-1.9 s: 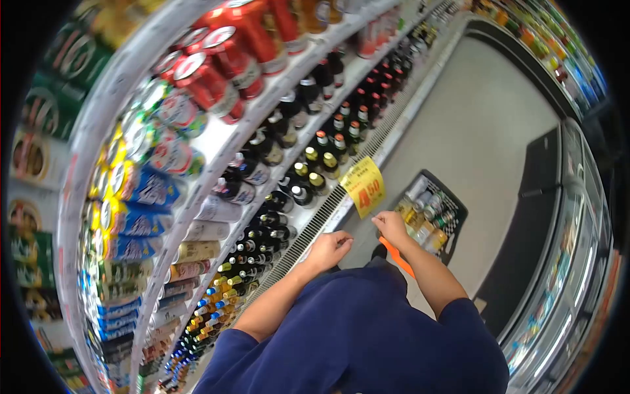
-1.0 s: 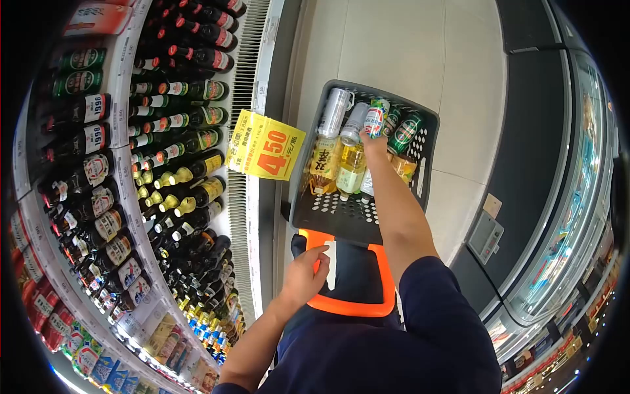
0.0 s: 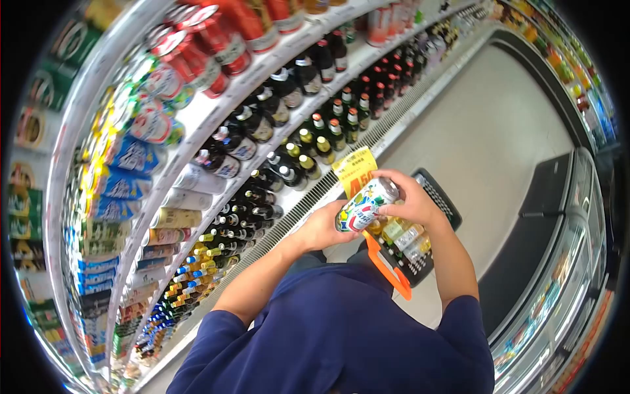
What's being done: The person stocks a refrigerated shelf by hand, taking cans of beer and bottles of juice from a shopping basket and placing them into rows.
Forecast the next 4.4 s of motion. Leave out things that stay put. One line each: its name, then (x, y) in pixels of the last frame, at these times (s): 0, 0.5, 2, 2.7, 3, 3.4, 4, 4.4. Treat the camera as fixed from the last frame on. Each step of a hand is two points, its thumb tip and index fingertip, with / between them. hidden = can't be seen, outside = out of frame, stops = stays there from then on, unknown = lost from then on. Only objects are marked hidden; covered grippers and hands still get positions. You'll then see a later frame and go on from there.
white and green patterned beer can: (366, 205) (268, 181) (168, 94) (168, 93) (164, 95) (170, 92) stops
left hand: (356, 236)/(351, 204) (263, 216)/(273, 193) (181, 141)/(185, 122) (187, 139)/(189, 122) (188, 140)/(188, 124) (192, 141)/(190, 123) (234, 184)/(236, 165) (331, 229)/(332, 218)
right hand: (380, 212)/(373, 173) (235, 163)/(238, 143) (150, 104)/(138, 76) (154, 94)/(131, 78) (148, 99)/(135, 74) (159, 91)/(140, 71) (287, 189)/(282, 180) (379, 252)/(382, 245)

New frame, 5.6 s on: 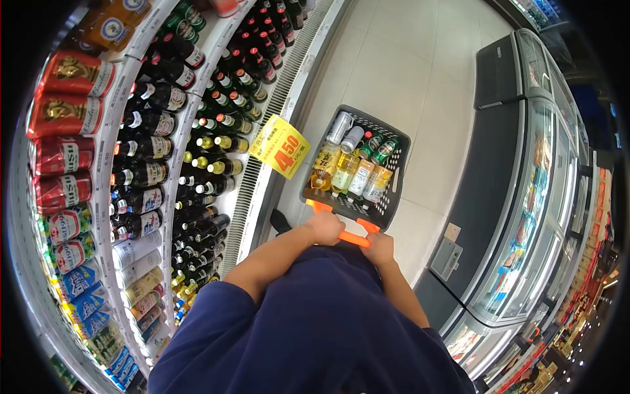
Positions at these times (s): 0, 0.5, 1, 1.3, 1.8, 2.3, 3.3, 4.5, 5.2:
black shopping basket with orange handle: (356, 167) (367, 145) (370, 121) (371, 107) (376, 80) (380, 56) stops
green beer can: (385, 151) (385, 151) (385, 151) (385, 151) (385, 151) (385, 151) (385, 151) (394, 66) (234, 35)
left hand: (337, 238)/(334, 232) (349, 213)/(346, 207) (360, 176)/(356, 173) (366, 157)/(361, 154) (373, 122)/(370, 121) (379, 87)/(377, 88) (401, 65)/(391, 67) (388, 34)/(385, 22) (253, 19)/(235, 27)
right hand: (359, 240)/(368, 243) (372, 215)/(381, 218) (385, 180)/(392, 182) (390, 164)/(397, 162) (397, 130)/(404, 133) (403, 96)/(409, 98) (397, 73)/(401, 80) (406, 30)/(402, 22) (227, 13)/(226, 7)

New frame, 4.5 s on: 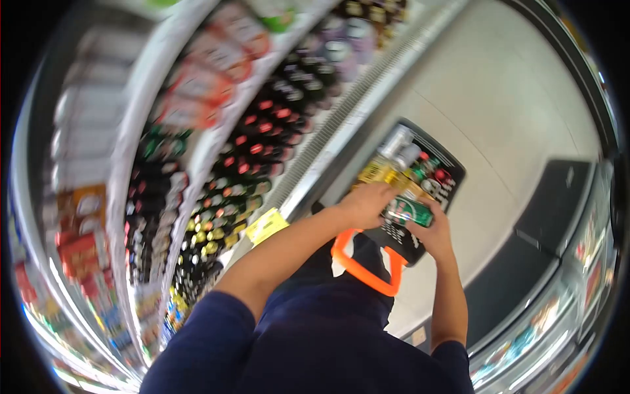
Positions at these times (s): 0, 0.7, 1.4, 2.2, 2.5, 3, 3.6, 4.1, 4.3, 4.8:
green beer can: (408, 211) (218, 161) (191, 131) (185, 132) (180, 141) stops
green beer can: (425, 167) (425, 167) (425, 167) (425, 167) (425, 167) (425, 167) (427, 166) (427, 178) (406, 189) (247, 223)
left hand: (382, 221)/(395, 191) (203, 200)/(197, 185) (194, 142)/(183, 144) (202, 133)/(183, 143) (213, 159)/(194, 160) (335, 228)/(334, 227) (372, 217)/(372, 210) (373, 218)/(373, 209) (367, 217)/(369, 195) (269, 244)/(257, 210)
right hand: (408, 226)/(420, 200) (177, 191)/(181, 163) (223, 192)/(230, 174) (280, 221)/(286, 207) (309, 224)/(315, 211) (389, 222)/(392, 221) (412, 168)/(419, 178) (424, 189)/(435, 190) (410, 209)/(424, 191) (251, 235)/(221, 207)

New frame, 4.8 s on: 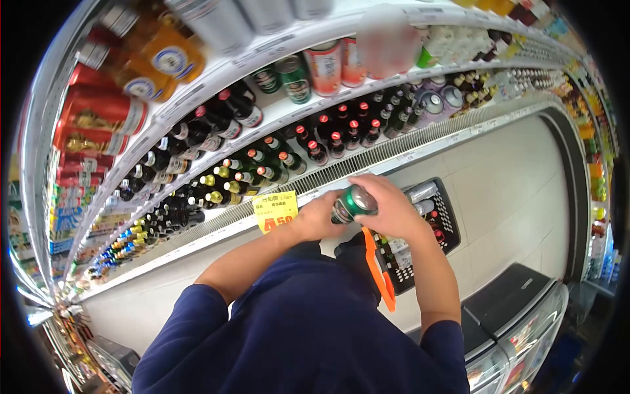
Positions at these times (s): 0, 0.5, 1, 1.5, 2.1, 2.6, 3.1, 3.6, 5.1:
green beer can: (352, 204) (265, 122) (251, 99) (263, 99) (266, 98) (274, 95) stops
left hand: (344, 230)/(345, 194) (284, 143)/(260, 124) (273, 134)/(254, 115) (280, 128)/(261, 109) (286, 127)/(266, 109) (281, 125)/(264, 107) (278, 92)/(258, 68) (276, 88)/(261, 68) (319, 210)/(316, 212)
right hand: (361, 217)/(352, 178) (265, 133)/(244, 100) (265, 104)/(248, 80) (269, 99)/(259, 79) (273, 97)/(265, 78) (287, 80)/(283, 63) (282, 73)/(279, 57) (283, 70)/(279, 55) (371, 256)/(382, 242)

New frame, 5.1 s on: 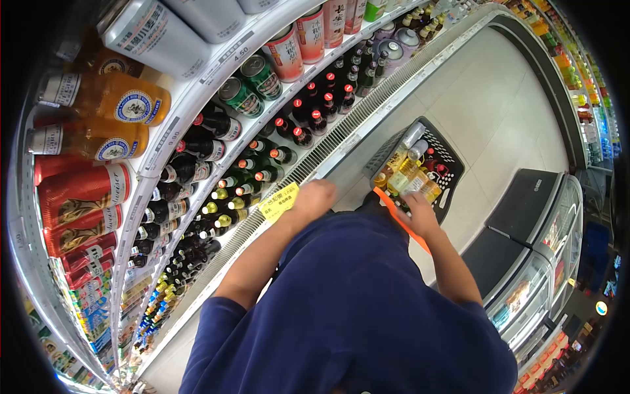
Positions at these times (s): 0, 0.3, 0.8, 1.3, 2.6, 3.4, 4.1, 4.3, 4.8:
black shopping basket with orange handle: (415, 172) (423, 176) (434, 176) (445, 163) (464, 126) (446, 134) stops
silver beer can: (417, 151) (417, 151) (417, 151) (417, 151) (417, 151) (438, 118) (458, 129) (471, 131) (465, 95)
left hand: (333, 191)/(331, 193) (393, 220)/(401, 208) (410, 229)/(407, 222) (425, 211)/(421, 204) (463, 161)/(458, 154) (464, 131)/(456, 129) (478, 125)/(473, 114) (487, 115)/(490, 98) (495, 111)/(480, 92)
right hand: (397, 213)/(401, 196) (415, 246)/(420, 240) (423, 242)/(427, 243) (437, 224)/(441, 226) (470, 175)/(473, 177) (449, 108)/(450, 119) (483, 125)/(482, 127) (503, 128)/(502, 116) (499, 73)/(487, 56)

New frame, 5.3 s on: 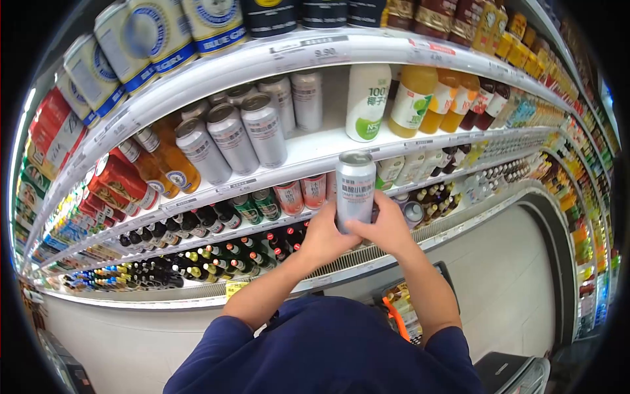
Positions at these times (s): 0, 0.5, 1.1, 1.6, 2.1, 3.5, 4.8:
silver beer can: (355, 192) (306, 119) (305, 119) (302, 120) stops
silver beer can: (430, 274) (430, 274) (430, 274) (430, 274) (430, 274) (446, 288) (355, 142)
left hand: (363, 232)/(350, 202) (315, 194)/(287, 162) (319, 183)/(293, 154) (322, 189)/(300, 158) (385, 291)/(385, 286) (421, 304)/(423, 296) (353, 190)/(324, 158)
right hand: (349, 225)/(360, 195) (298, 146)/(308, 117) (300, 148)/(308, 123) (304, 149)/(314, 119) (410, 295)/(410, 299) (444, 297)/(445, 294) (344, 164)/(360, 136)

